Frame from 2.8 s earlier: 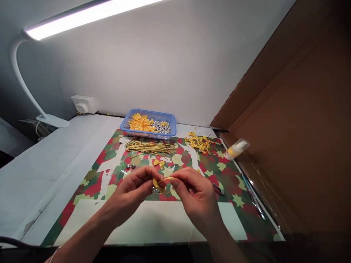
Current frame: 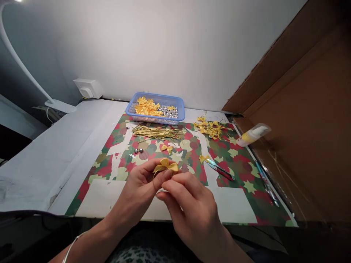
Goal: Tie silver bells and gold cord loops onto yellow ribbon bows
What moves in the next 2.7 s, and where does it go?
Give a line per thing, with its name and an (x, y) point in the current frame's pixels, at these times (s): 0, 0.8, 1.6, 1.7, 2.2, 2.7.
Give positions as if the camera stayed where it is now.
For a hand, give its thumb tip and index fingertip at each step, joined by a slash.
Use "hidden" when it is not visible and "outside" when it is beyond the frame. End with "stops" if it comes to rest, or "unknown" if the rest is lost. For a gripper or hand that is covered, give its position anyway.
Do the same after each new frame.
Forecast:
yellow ribbon bow with silver bell and gold loop: (166, 167) (168, 175) (170, 174) (172, 172) (173, 171) (176, 176)
left hand: (175, 168)/(178, 168) (174, 173)/(174, 177) (179, 178)/(182, 175) (180, 179)/(182, 173) (177, 173)/(181, 170) (179, 178)/(182, 168)
right hand: (166, 191)/(160, 191) (192, 165)/(189, 172) (176, 168)/(175, 164) (182, 171)/(183, 160) (187, 172)/(178, 171) (186, 170)/(183, 181)

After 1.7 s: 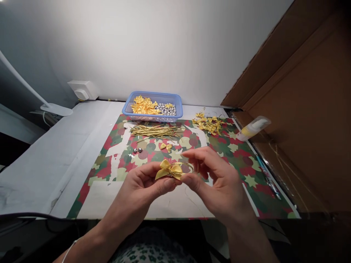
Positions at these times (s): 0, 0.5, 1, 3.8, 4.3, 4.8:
needle with yellow thread: hidden hidden hidden (194, 141) (179, 143) hidden
right hand: (180, 169)/(180, 158) (185, 170)/(175, 169) (184, 168)/(181, 179) (202, 142)/(191, 140) (185, 145)/(178, 150) (181, 135)/(176, 136)

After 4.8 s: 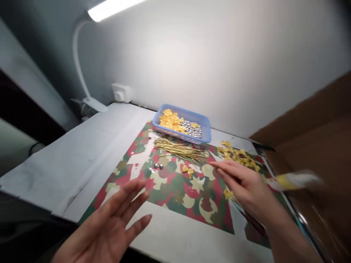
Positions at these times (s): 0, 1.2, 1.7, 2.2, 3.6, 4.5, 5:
handful of silver bells: hidden (191, 129) (190, 131) (178, 156) (159, 173) stops
left hand: (108, 200)/(127, 186) (139, 186)/(145, 200) (138, 185)/(145, 200) (156, 183)/(158, 164) (166, 173)/(167, 163) (212, 187)/(212, 186) (223, 212)/(233, 213)
right hand: (216, 170)/(208, 167) (187, 132)/(189, 128) (186, 133)/(187, 129) (172, 158)/(172, 154) unknown

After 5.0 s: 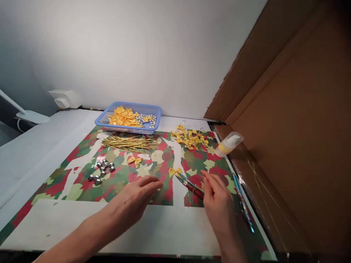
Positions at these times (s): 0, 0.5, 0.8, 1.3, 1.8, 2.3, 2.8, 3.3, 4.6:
yellow ribbon bow: (175, 172) (175, 172) (175, 172) (175, 172) (175, 176) (120, 194) (115, 190) (107, 194) (99, 201)
needle with yellow thread: hidden hidden hidden hidden (208, 208) (179, 204) (150, 200) (119, 195) hidden
right hand: (205, 180)/(198, 173) (223, 181)/(222, 178) (210, 174)/(214, 170) (194, 188)/(190, 189) (210, 189)/(202, 186) (127, 185)/(132, 204) (122, 180)/(123, 193) (131, 182)/(130, 173) (147, 177)/(141, 181)

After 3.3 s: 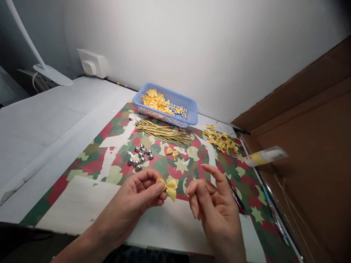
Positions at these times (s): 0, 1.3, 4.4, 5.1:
left hand: (167, 180)/(163, 181) (138, 174)/(132, 164) (145, 185)/(137, 195) (145, 189)/(134, 183)
right hand: (200, 180)/(197, 169) (222, 178)/(215, 182) (282, 196)/(272, 210) (263, 190)/(257, 190)

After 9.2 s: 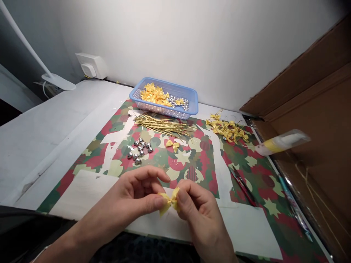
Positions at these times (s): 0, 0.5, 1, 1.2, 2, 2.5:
yellow ribbon bow: (169, 202) (170, 192) (168, 180) (170, 182) (170, 187) (172, 190)
left hand: (169, 194)/(167, 180) (167, 188)/(165, 184) (162, 179)/(162, 177) (163, 185)/(162, 181) (164, 185)/(163, 181) (165, 187)/(165, 186)
right hand: (177, 186)/(178, 209) (179, 179)/(172, 199) (166, 198)/(161, 208) (169, 195)/(162, 205) (172, 193)/(164, 199) (176, 191)/(163, 197)

